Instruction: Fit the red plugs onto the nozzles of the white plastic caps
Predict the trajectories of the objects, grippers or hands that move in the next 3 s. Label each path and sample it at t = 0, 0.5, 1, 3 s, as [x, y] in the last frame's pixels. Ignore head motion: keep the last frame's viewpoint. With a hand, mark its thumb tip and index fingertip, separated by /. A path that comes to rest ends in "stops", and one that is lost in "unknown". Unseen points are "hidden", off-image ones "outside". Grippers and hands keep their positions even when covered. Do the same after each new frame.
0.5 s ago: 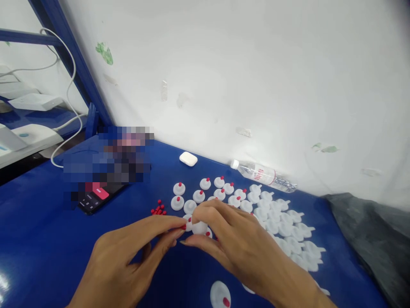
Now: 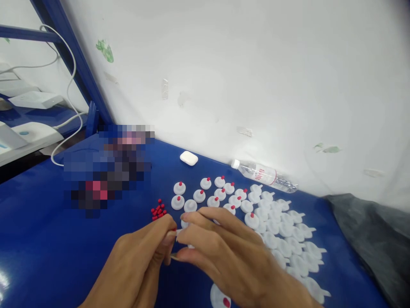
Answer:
white plastic cap: [186, 235] [217, 207] [205, 214] hidden
small red plug: [174, 230] [206, 206] [204, 211] hidden
white plastic cap: [190, 206] [190, 206] [190, 206] [201, 207]
left hand: [168, 236]/[171, 258] [166, 221]/[173, 214] [165, 220]/[169, 231] [150, 221]/[159, 213]
right hand: [190, 250]/[177, 245] [210, 206]/[202, 205] [200, 216]/[201, 210] [202, 216]/[192, 216]

